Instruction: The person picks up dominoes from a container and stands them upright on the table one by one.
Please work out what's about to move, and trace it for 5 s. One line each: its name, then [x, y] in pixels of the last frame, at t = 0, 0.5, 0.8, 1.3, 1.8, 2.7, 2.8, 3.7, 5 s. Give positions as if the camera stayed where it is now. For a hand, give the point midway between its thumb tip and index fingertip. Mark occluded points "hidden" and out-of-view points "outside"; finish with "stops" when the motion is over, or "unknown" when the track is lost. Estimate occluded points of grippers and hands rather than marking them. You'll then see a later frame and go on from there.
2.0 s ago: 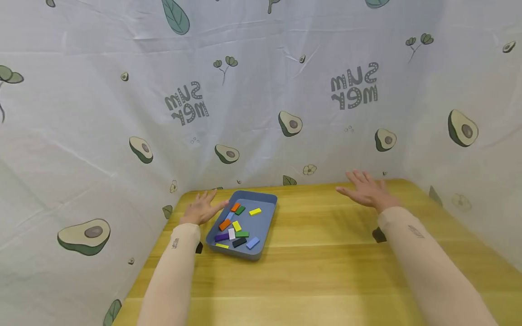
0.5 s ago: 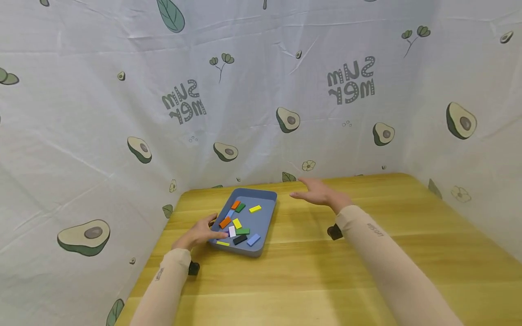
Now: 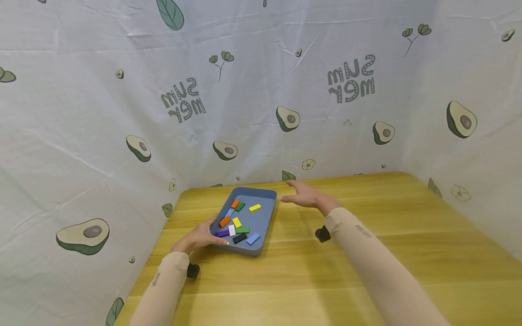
blue plastic tray: [243, 220] [244, 221] [245, 224] [246, 231] stops
yellow domino: [237, 222] [237, 222] [237, 222] [237, 222] [237, 222] [237, 222] [237, 222] [241, 239] [245, 239]
left hand: [231, 229] [232, 232] [233, 235] [233, 240] unknown
right hand: [293, 190] [282, 199] [272, 204] [258, 212] [253, 221] [247, 234] [247, 235] [247, 239] [247, 240]

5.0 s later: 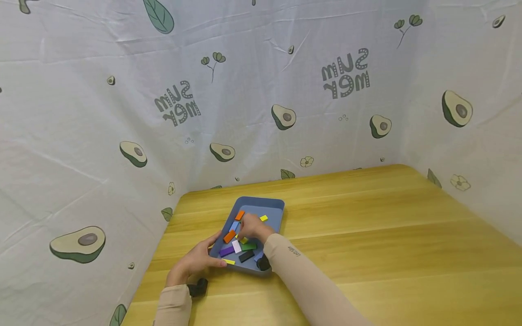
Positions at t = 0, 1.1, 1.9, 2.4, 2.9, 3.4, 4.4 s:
yellow domino: [244, 240] [247, 238] [254, 207] [292, 200] [305, 206] [310, 209] [312, 212]
right hand: [249, 240] [252, 239] [263, 210] [300, 202] [314, 208] [319, 211] [321, 213]

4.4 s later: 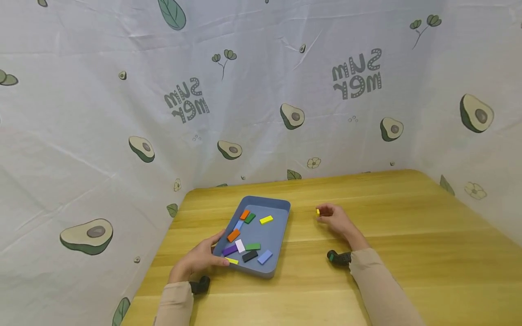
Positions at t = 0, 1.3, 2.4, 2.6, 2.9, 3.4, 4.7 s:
right hand: [326, 215] [318, 197] [253, 220] [253, 229] [254, 239] [256, 247] [256, 251]

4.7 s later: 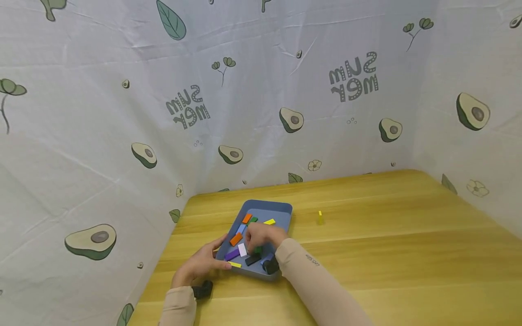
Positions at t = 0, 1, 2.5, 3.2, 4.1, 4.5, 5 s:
green domino: [257, 249] [251, 238] [302, 212] [319, 206] [327, 210] [327, 215] [327, 216]
right hand: [258, 254] [254, 239] [309, 210] [327, 203] [336, 207] [336, 211] [336, 213]

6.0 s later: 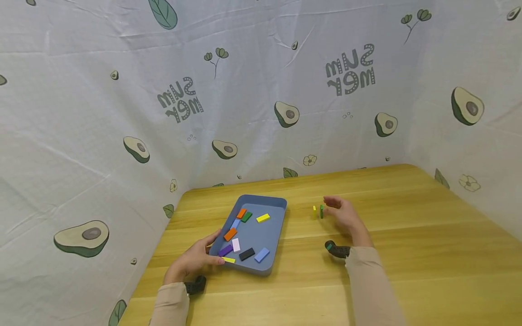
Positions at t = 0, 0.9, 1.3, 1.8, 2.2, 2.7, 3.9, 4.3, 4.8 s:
yellow domino: [263, 217] [263, 217] [263, 217] [263, 217] [263, 217] [262, 220] [257, 223] [254, 216] [256, 207]
right hand: [334, 204] [306, 196] [288, 203] [273, 205] [270, 211] [271, 217] [270, 225] [267, 218] [269, 209]

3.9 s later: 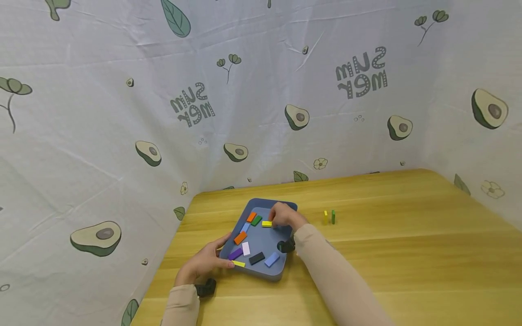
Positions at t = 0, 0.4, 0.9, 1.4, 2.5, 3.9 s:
yellow domino: [268, 224] [265, 216] [267, 208] [282, 200] [311, 194] [346, 208]
right hand: [281, 226] [277, 219] [280, 210] [297, 203] [329, 195] [353, 200]

